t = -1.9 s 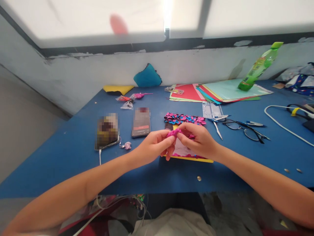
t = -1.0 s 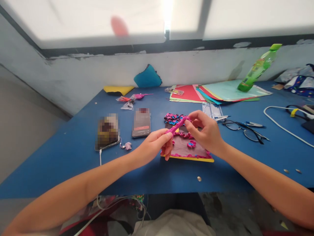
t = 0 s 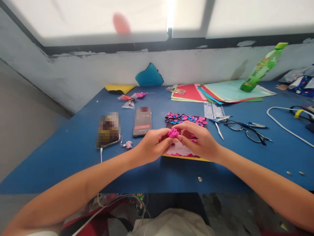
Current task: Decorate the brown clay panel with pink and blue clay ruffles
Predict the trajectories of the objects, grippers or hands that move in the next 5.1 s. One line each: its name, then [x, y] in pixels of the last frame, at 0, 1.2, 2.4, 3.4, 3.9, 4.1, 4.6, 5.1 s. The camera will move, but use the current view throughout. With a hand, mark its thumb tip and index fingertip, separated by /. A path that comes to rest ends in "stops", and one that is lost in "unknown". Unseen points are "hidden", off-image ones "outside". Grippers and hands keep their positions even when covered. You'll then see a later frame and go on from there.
pink clay lump: [173, 133] [177, 125] [172, 134] [178, 134] [177, 134] [170, 126] [175, 132] [177, 136]
left hand: [178, 138]/[172, 146] [171, 132]/[170, 143] [169, 131]/[167, 144] [178, 135]/[171, 145] [174, 135]/[166, 145] [168, 127]/[163, 138] [173, 134]/[169, 144] [179, 135]/[170, 144]
right hand: [178, 135]/[174, 132] [188, 124]/[189, 125] [180, 137]/[176, 136] [180, 140]/[179, 137] [185, 137]/[186, 140] [190, 126]/[192, 129] [182, 134]/[176, 127] [181, 138]/[178, 137]

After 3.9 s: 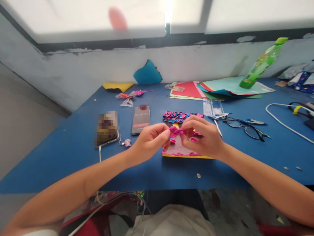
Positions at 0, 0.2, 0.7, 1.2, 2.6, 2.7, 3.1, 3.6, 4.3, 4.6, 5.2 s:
pink clay lump: [176, 131] [169, 124] [174, 130] [176, 133] [170, 133] [170, 131] [174, 133] [173, 135] [168, 128] [171, 130] [176, 132]
left hand: [172, 132]/[165, 143] [166, 124]/[161, 136] [172, 131]/[167, 141] [177, 132]/[169, 141] [180, 135]/[170, 139] [177, 133]/[172, 141] [179, 131]/[174, 140] [181, 139]/[171, 146] [167, 128]/[172, 131] [174, 129]/[172, 134] [174, 133]/[171, 143]
right hand: [184, 134]/[184, 137] [189, 123]/[191, 126] [180, 131]/[174, 124] [179, 135]/[176, 134] [177, 135]/[171, 132] [179, 135]/[168, 131] [174, 142]/[170, 130] [179, 134]/[177, 137] [177, 143]/[191, 154] [173, 140]/[175, 137] [178, 131]/[179, 136]

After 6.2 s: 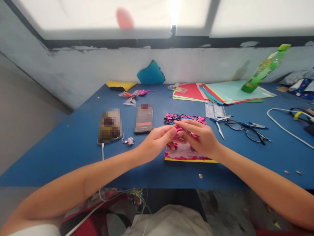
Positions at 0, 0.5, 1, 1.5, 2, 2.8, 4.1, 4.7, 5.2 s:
pink clay lump: [179, 132] [179, 130] [179, 124] [180, 131] [182, 129] [180, 124] [180, 120] [182, 128] [179, 124]
left hand: [184, 129]/[183, 136] [186, 134]/[179, 141] [173, 123]/[171, 136] [178, 127]/[187, 137] [185, 130]/[175, 144] [175, 121]/[176, 134] [175, 122]/[175, 136] [175, 123]/[174, 142] [175, 124]/[172, 134]
right hand: [180, 132]/[172, 125] [182, 130]/[182, 133] [187, 122]/[188, 125] [182, 135]/[174, 127] [181, 130]/[181, 133] [185, 123]/[189, 123] [189, 118]/[188, 117] [181, 132]/[180, 129] [186, 128]/[184, 132]

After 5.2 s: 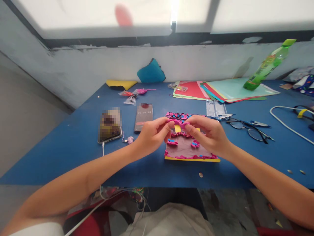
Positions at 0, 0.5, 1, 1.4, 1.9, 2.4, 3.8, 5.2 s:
pink clay lump: [179, 123] [180, 130] [179, 128] [180, 130] [177, 115] [178, 129] [177, 133] [175, 132]
left hand: [175, 123]/[172, 133] [179, 133]/[172, 140] [178, 131]/[178, 140] [182, 130]/[177, 144] [163, 109]/[160, 123] [179, 130]/[175, 141] [173, 135]/[176, 140] [186, 133]/[172, 138]
right hand: [185, 127]/[184, 131] [184, 134]/[180, 138] [182, 133]/[180, 130] [183, 132]/[184, 135] [194, 118]/[196, 122] [179, 134]/[180, 133] [180, 136]/[180, 137] [179, 138]/[171, 131]

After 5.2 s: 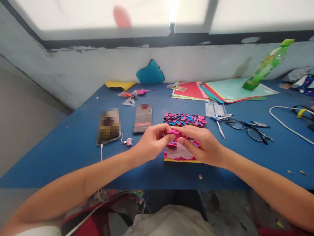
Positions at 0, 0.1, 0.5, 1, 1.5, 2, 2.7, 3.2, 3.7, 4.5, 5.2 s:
pink clay lump: [174, 133] [176, 133] [177, 133] [178, 133] [179, 131] [181, 126] [175, 133] [179, 130] [178, 124] [177, 134] [181, 127]
left hand: [185, 135]/[171, 140] [182, 132]/[173, 139] [183, 132]/[181, 139] [184, 130]/[176, 141] [185, 132]/[180, 136] [176, 138]/[180, 139] [178, 136]/[179, 134] [182, 132]/[177, 137] [177, 129]/[176, 133] [176, 132]/[175, 139] [180, 132]/[175, 138]
right hand: [178, 140]/[170, 132] [177, 138]/[171, 132] [181, 134]/[177, 134] [183, 137]/[170, 126] [181, 131]/[179, 134] [184, 121]/[184, 122] [179, 133]/[174, 130] [181, 128]/[182, 131] [186, 121]/[188, 123] [176, 137]/[174, 135] [187, 125]/[187, 126]

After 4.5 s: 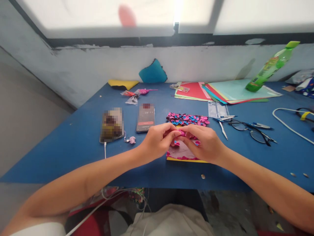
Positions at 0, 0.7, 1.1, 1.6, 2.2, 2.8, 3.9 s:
pink clay lump: [181, 134] [185, 126] [181, 123] [179, 127] [183, 130] [187, 123] [183, 125]
left hand: [180, 132]/[178, 139] [184, 132]/[179, 138] [178, 123]/[176, 127] [181, 126]/[182, 128] [188, 130]/[180, 134] [181, 134]/[183, 132] [185, 128]/[180, 129]
right hand: [180, 137]/[178, 134] [191, 124]/[190, 126] [186, 128]/[186, 127] [185, 130]/[178, 122] [187, 131]/[187, 132] [194, 121]/[195, 120] [188, 126]/[187, 128]

